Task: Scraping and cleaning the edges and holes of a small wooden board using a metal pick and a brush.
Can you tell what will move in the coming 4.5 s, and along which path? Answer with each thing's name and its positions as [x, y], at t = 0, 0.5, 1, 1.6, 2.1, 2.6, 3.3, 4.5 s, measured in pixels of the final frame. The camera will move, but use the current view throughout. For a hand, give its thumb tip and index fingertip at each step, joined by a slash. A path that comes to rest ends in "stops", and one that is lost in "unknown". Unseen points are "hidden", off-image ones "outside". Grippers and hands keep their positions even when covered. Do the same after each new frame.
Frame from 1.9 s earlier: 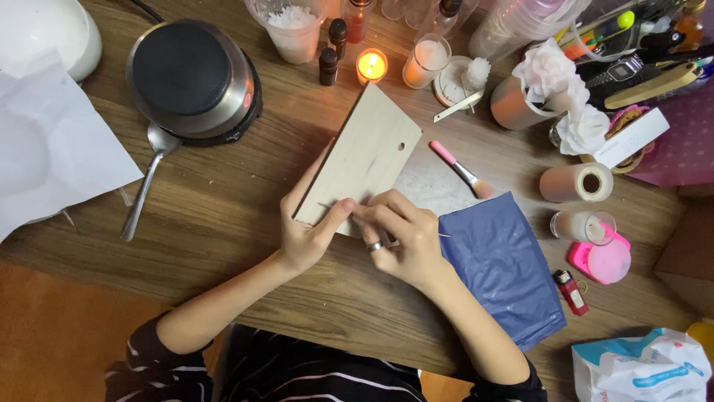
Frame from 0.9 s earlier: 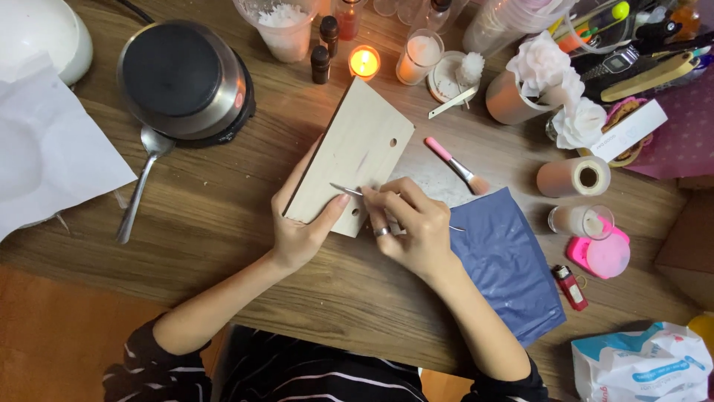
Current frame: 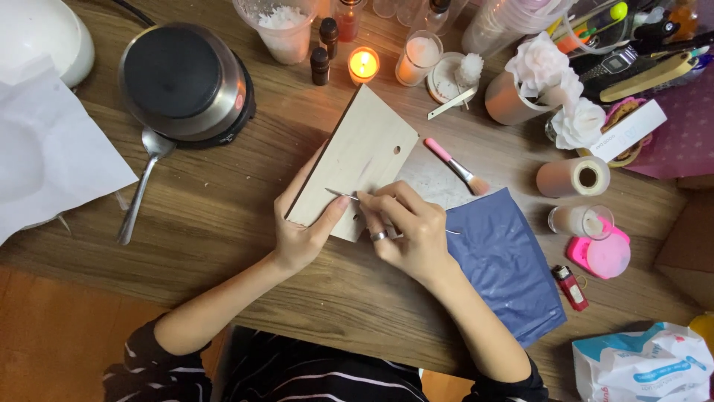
small wooden board with two holes: [353, 162] [355, 165] [354, 165] [354, 167] [354, 169] [353, 167] [351, 160] [367, 174]
thin metal pick: [392, 211] [398, 206] [398, 207] [399, 205] [399, 208] [397, 210] [386, 217] [418, 200]
left hand: [351, 198]/[330, 149] [347, 196]/[330, 146] [348, 196]/[332, 146] [347, 194]/[332, 146] [348, 195]/[332, 147] [347, 194]/[332, 146] [344, 192]/[330, 151] [344, 211]/[351, 160]
right hand: [369, 207]/[362, 209] [378, 202]/[370, 204] [379, 198]/[372, 203] [379, 206]/[371, 201] [379, 203]/[371, 206] [378, 205]/[368, 207] [367, 216]/[356, 216] [385, 191]/[383, 190]

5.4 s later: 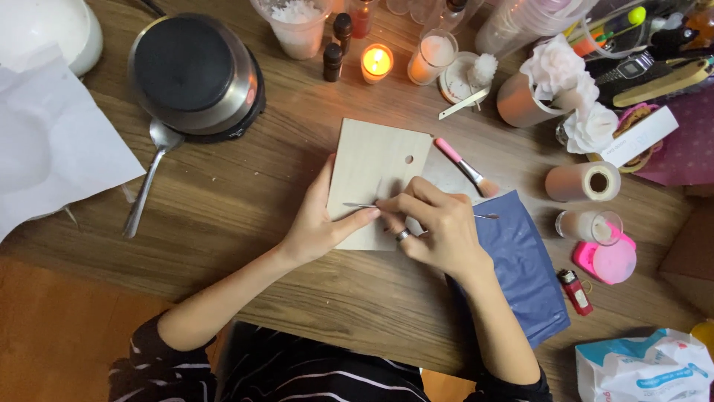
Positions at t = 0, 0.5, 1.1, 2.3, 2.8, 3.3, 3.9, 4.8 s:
small wooden board with two holes: [375, 185] [380, 195] [376, 189] [380, 198] stops
left hand: [379, 214]/[357, 147] [379, 216]/[371, 167] [378, 211]/[364, 164] [377, 208]/[369, 183] [372, 213]/[367, 187] [373, 211]/[367, 185] [371, 212]/[369, 185] [372, 215]/[370, 191]

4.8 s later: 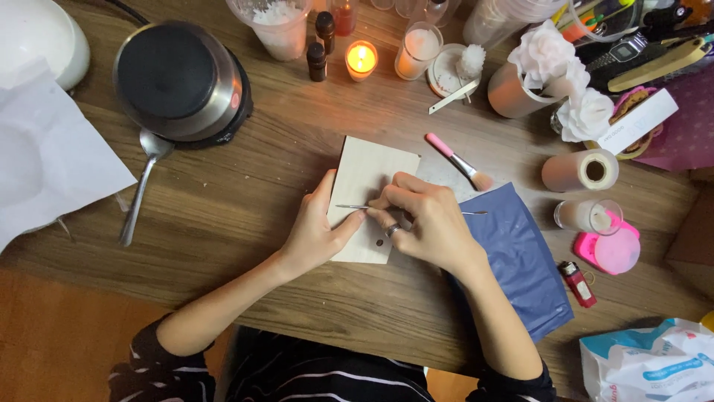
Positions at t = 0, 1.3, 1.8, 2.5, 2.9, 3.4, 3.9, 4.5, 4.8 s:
right hand: [376, 214]/[382, 217] [376, 208]/[382, 212] [375, 209]/[380, 212] [377, 199]/[383, 203] [370, 208]/[376, 210] [369, 203]/[378, 204] [374, 199]/[383, 200] [378, 196]/[388, 200] [372, 200]/[381, 201]

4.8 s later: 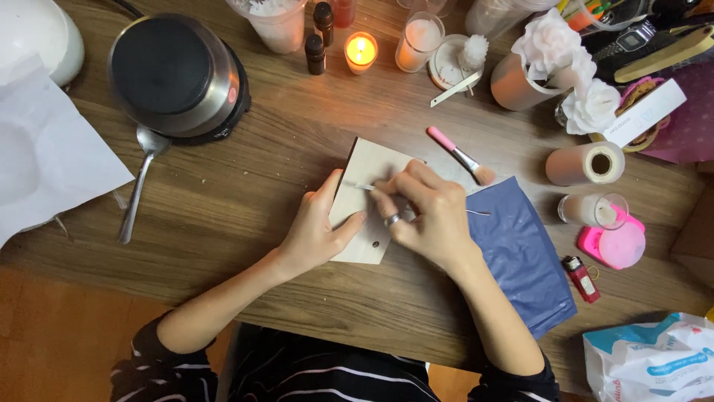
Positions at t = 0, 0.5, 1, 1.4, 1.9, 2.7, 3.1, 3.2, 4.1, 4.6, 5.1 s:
thin metal pick: [415, 198] [422, 194] [422, 193] [422, 196] [415, 195] [416, 198] [417, 204] [420, 201] [423, 201] [430, 193] [430, 200]
left hand: [362, 213]/[361, 192] [363, 214]/[363, 194] [362, 214]/[360, 196] [359, 218]/[361, 199] [357, 201]/[354, 185] [362, 203]/[357, 189] [362, 207]/[359, 193] [358, 201]/[354, 187] [357, 202]/[353, 186] [352, 203]/[356, 178] [339, 192]/[353, 158]
right hand: [374, 194]/[383, 196] [382, 187]/[389, 191] [384, 184]/[392, 189] [377, 192]/[388, 195] [373, 192]/[381, 195] [376, 194]/[385, 201] [376, 205]/[387, 210] [377, 203]/[387, 207] [382, 204]/[390, 209] [389, 189]/[395, 193] [387, 203]/[398, 207]

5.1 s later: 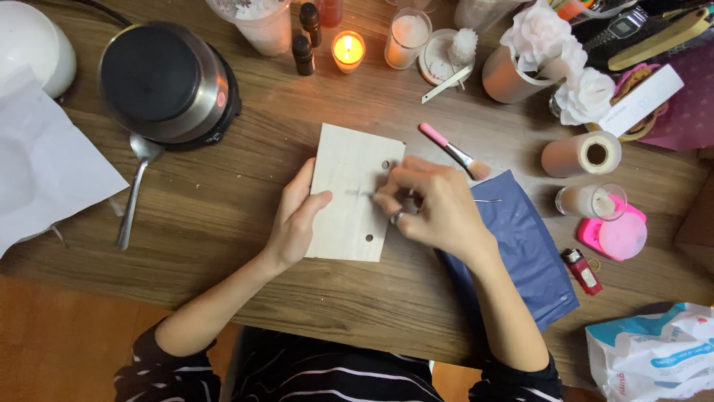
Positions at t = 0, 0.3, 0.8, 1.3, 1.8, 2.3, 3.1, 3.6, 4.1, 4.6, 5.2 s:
small wooden board with two holes: [354, 194] [351, 192] [350, 189] [351, 189] [351, 190] [355, 195] [346, 184] [341, 181] [391, 154] [421, 147] [384, 178]
thin metal pick: [422, 197] [424, 193] [418, 200] [422, 195] [427, 190] [431, 187] [419, 200] [439, 185] [451, 173] [491, 163] [462, 162]
left hand: [331, 192]/[344, 158] [327, 188]/[342, 155] [323, 184]/[335, 154] [323, 187]/[336, 155] [325, 187]/[338, 154] [328, 191]/[342, 163] [351, 194]/[350, 194] [315, 168]/[333, 186] [334, 177]/[333, 194] [337, 167]/[348, 161] [332, 176]/[338, 205]
right hand: [379, 201]/[390, 205] [384, 194]/[394, 200] [380, 206]/[387, 210] [386, 197]/[390, 202] [389, 189]/[397, 193] [391, 187]/[399, 191] [365, 195]/[365, 198] [381, 183]/[394, 174] [425, 165]/[432, 158] [461, 145]/[467, 139] [430, 150]/[428, 152]

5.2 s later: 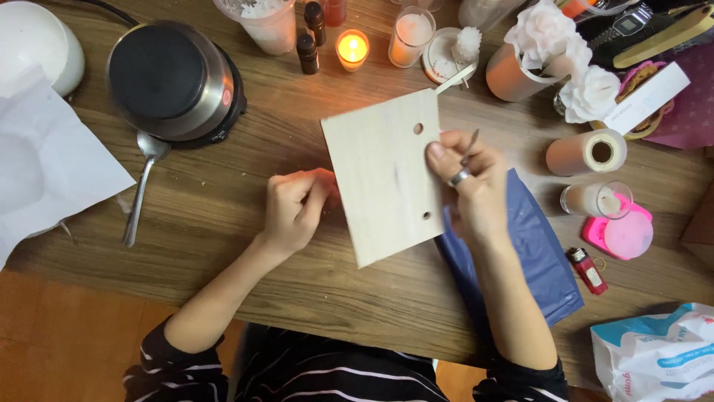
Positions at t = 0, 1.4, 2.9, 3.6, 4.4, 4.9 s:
small wooden board with two holes: [387, 175] [323, 164] [335, 165] [340, 174] [329, 164] [324, 162]
thin metal pick: [465, 160] [438, 199] [442, 170] [448, 158] [439, 166] [422, 181]
left hand: [335, 174]/[341, 202] [268, 164]/[330, 129] [278, 155]/[346, 135] [281, 155]/[355, 137] [271, 159]/[344, 128] [269, 151]/[336, 120]
right hand: [433, 147]/[432, 149] [390, 200]/[401, 202] [391, 160]/[394, 164] [404, 148]/[406, 145] [395, 166]/[400, 163] [376, 186]/[387, 194]

